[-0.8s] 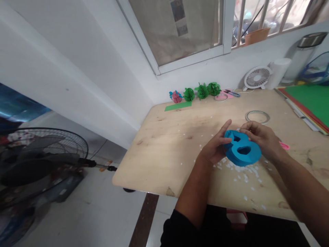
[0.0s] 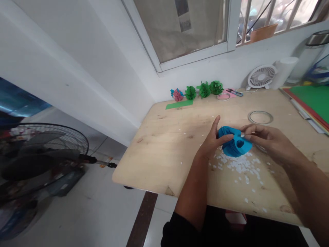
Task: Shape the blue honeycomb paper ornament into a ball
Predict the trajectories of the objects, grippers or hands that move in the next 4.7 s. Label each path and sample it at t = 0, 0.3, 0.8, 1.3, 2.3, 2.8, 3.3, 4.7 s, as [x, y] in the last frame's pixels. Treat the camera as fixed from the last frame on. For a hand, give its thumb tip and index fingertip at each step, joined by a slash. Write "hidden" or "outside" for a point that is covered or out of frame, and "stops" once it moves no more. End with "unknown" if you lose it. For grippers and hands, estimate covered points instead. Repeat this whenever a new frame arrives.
blue honeycomb paper ornament: [234, 142] [233, 141] [233, 143] [233, 143] [231, 139] [231, 138] [238, 132] [234, 133]
left hand: [235, 136]/[219, 117] [235, 136]/[219, 117] [235, 136]/[220, 118] [236, 137]/[219, 118] [226, 132]/[216, 115] [230, 130]/[217, 117] [242, 136]/[220, 121] [231, 131]/[223, 116]
right hand: [242, 136]/[247, 140] [239, 137]/[242, 141] [241, 139]/[241, 141] [241, 139]/[240, 141] [236, 137]/[230, 127] [233, 135]/[230, 126] [238, 131]/[237, 125] [240, 129]/[231, 124]

